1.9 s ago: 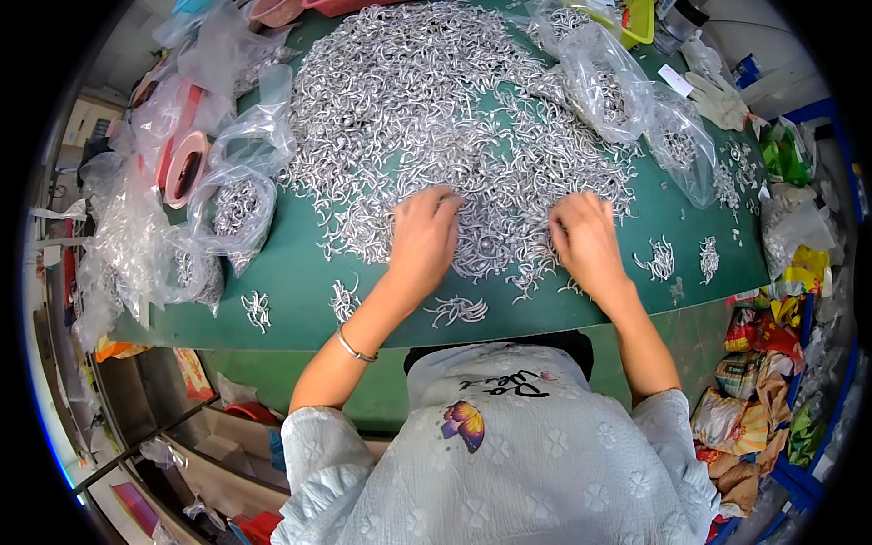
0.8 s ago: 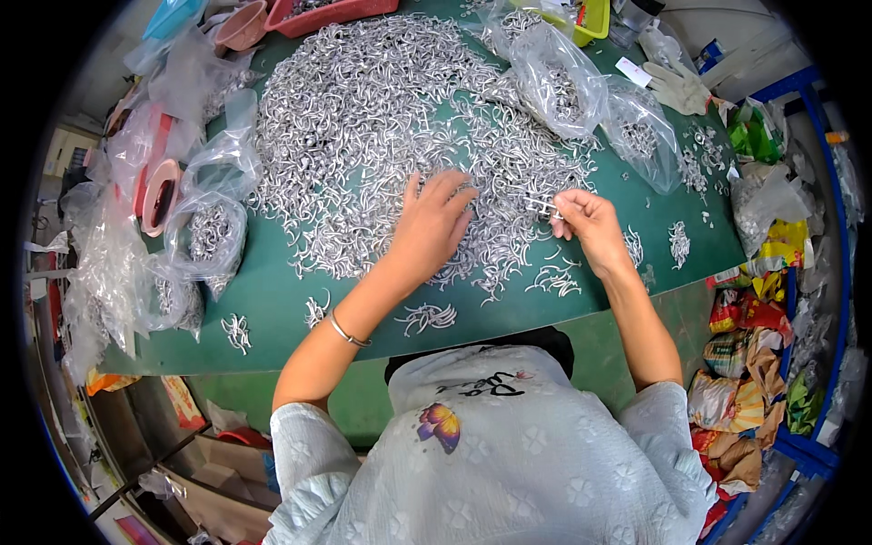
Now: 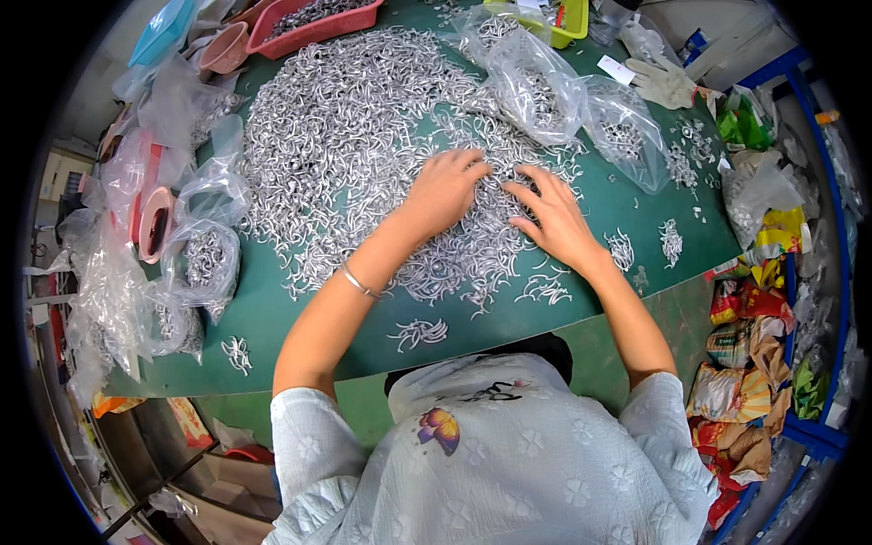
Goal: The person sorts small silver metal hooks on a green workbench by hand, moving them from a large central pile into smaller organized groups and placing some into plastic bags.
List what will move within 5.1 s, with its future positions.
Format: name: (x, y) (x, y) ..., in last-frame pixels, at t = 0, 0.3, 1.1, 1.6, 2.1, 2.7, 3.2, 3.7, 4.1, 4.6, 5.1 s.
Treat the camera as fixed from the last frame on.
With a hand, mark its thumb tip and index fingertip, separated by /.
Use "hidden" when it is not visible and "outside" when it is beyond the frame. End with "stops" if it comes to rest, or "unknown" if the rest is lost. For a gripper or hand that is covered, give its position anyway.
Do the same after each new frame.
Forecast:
left hand: (468, 187)/(490, 169) (431, 186)/(444, 166) (466, 200)/(474, 183) (436, 182)/(440, 172) (415, 202)/(418, 191) (438, 258)/(428, 215) (453, 270)/(447, 238) (374, 250)/(373, 230) (377, 235)/(374, 227) (394, 234)/(392, 217) (427, 212)/(425, 177)
right hand: (514, 219)/(509, 185) (521, 212)/(515, 193) (514, 211)/(508, 201) (501, 195)/(503, 192) (674, 186)/(668, 185) (660, 161)/(672, 149) (504, 257)/(490, 252) (515, 253)/(500, 251) (451, 222)/(454, 213) (487, 217)/(493, 209) (551, 204)/(554, 199)

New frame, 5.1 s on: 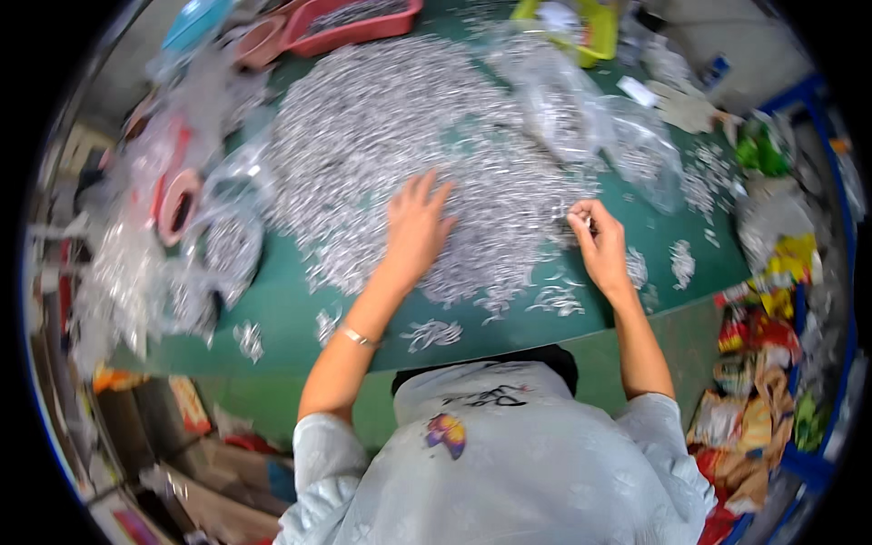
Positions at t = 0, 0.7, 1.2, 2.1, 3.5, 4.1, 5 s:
left hand: (449, 218)/(449, 184) (435, 215)/(431, 187) (431, 206)/(430, 181) (446, 250)/(451, 229) (468, 299)/(505, 297) (418, 351)/(413, 326) (363, 339)/(361, 321)
right hand: (569, 218)/(572, 213) (713, 220)/(714, 220) (713, 190)/(712, 187) (485, 161)/(490, 161) (498, 343)/(475, 325) (377, 284)/(350, 271) (414, 206)/(407, 195)

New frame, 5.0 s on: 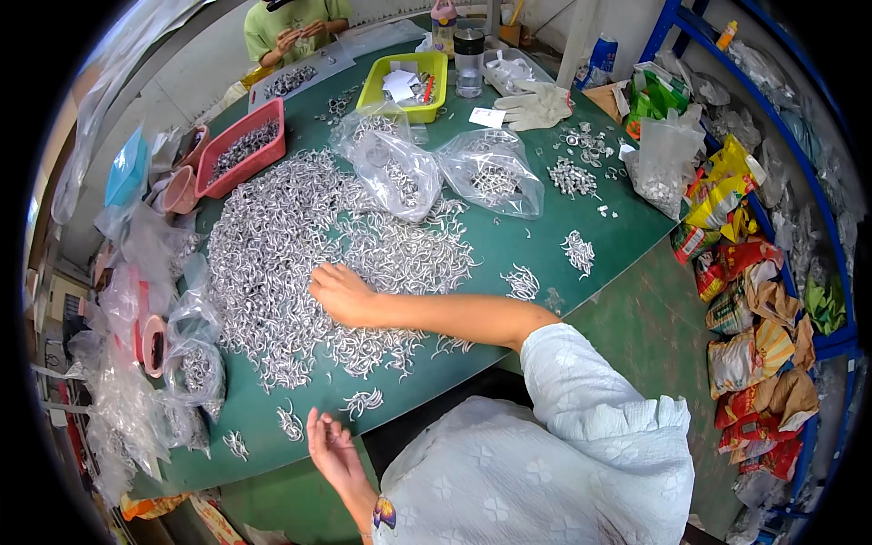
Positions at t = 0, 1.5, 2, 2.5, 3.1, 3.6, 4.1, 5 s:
small silver metal ring: hidden hidden hidden hidden outside outside outside (223, 500)
left hand: (316, 420)/(313, 407) (321, 421)/(319, 410) (298, 409)/(299, 395) (285, 507)/(274, 487) outside/(253, 536) outside outside (247, 492)/(253, 482)
right hand: (328, 302)/(320, 294) (325, 359)/(299, 348) (301, 386)/(283, 386) (298, 507)/(287, 511) outside outside outside (262, 490)/(247, 482)

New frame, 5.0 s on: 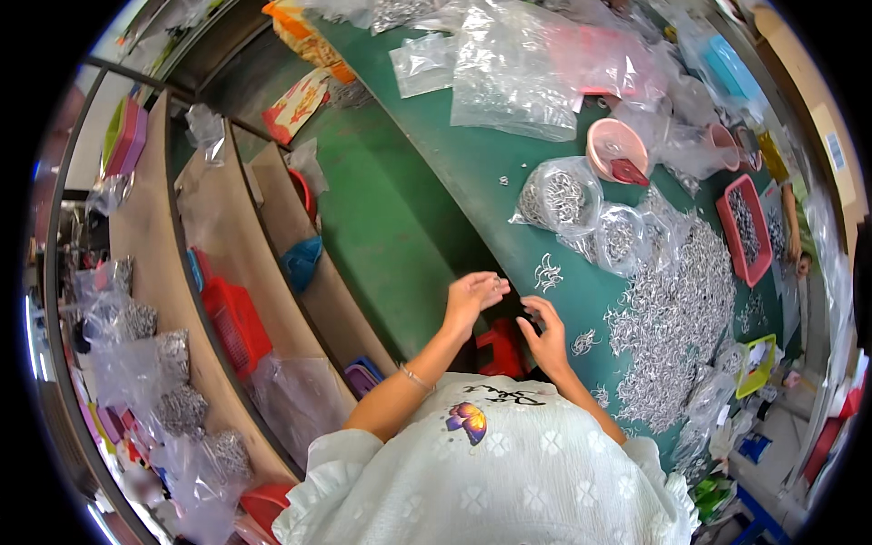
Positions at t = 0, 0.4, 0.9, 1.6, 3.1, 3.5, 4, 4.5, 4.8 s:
small silver metal ring: (503, 283) (480, 172) (486, 164) stops
left hand: (491, 278)/(494, 274) (475, 169)/(474, 167) (497, 190)/(499, 178) (457, 329)/(453, 322) (464, 424)/(454, 411) (484, 449)/(481, 440) (486, 435)/(488, 422) (511, 389)/(500, 385) (577, 403)/(579, 402)
right hand: (518, 318)/(524, 302) (566, 424)/(566, 422) (555, 458)/(556, 457) (548, 467)/(548, 466) (571, 380)/(574, 376) (569, 412)/(572, 408) (541, 462)/(542, 460) (543, 462)/(539, 466) (547, 454)/(550, 457)

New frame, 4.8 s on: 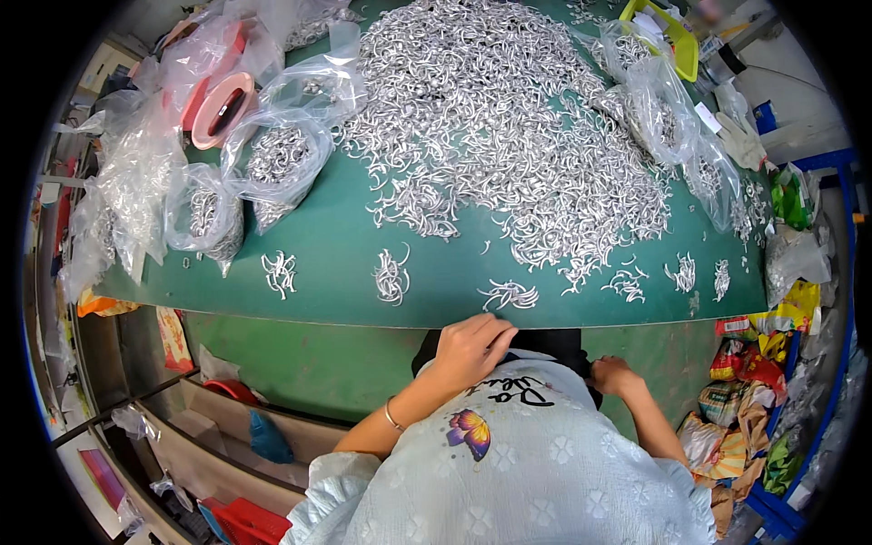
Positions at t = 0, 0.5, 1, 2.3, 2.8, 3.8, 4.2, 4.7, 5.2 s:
small bunch of silver hooks: (510, 294) (510, 294) (510, 294) (510, 294) (510, 294) (497, 294) (480, 337) (503, 362) (682, 265)
left hand: (507, 333)/(506, 330) (496, 290)/(505, 275) (506, 312)/(508, 287) (509, 320)/(516, 302) (485, 324)/(484, 296) (479, 304)/(524, 319) (468, 316)/(498, 311) (506, 333)/(510, 357) (666, 235)/(670, 253)
right hand: (588, 382)/(595, 380) (533, 261)/(529, 234) (599, 230)/(602, 214) (529, 255)/(533, 246) (537, 269)/(541, 263) (493, 328)/(486, 286) (501, 357)/(484, 335) (584, 323)/(588, 313) (663, 274)/(673, 271)

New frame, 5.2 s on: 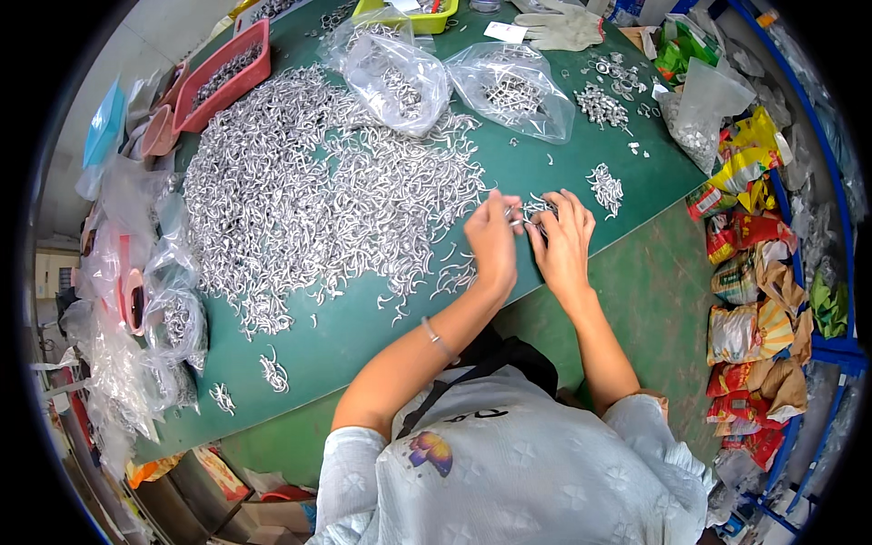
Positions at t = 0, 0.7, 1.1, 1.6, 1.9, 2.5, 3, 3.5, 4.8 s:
loose cluster of silver hooks: (455, 275) (456, 271) (458, 284) (469, 283) (471, 280) (478, 271) (475, 277) (476, 274) (490, 231)
single silver hook: hidden hidden hidden hidden hidden hidden (383, 311) (306, 353) hidden
left hand: (495, 192)/(519, 204) (480, 296)/(483, 260) (433, 311)/(433, 284) (442, 315)/(436, 283) (437, 313)/(433, 291) (453, 288)/(449, 278) (374, 318)/(373, 304) (306, 362)/(296, 347) (308, 354)/(300, 342)
right hand: (530, 228)/(538, 219) (512, 264)/(508, 243) (465, 305)/(456, 270) (474, 305)/(466, 263) (477, 291)/(472, 265) (499, 275)/(497, 265) (482, 294)/(480, 271) (479, 301)/(478, 272) (493, 244)/(494, 222)

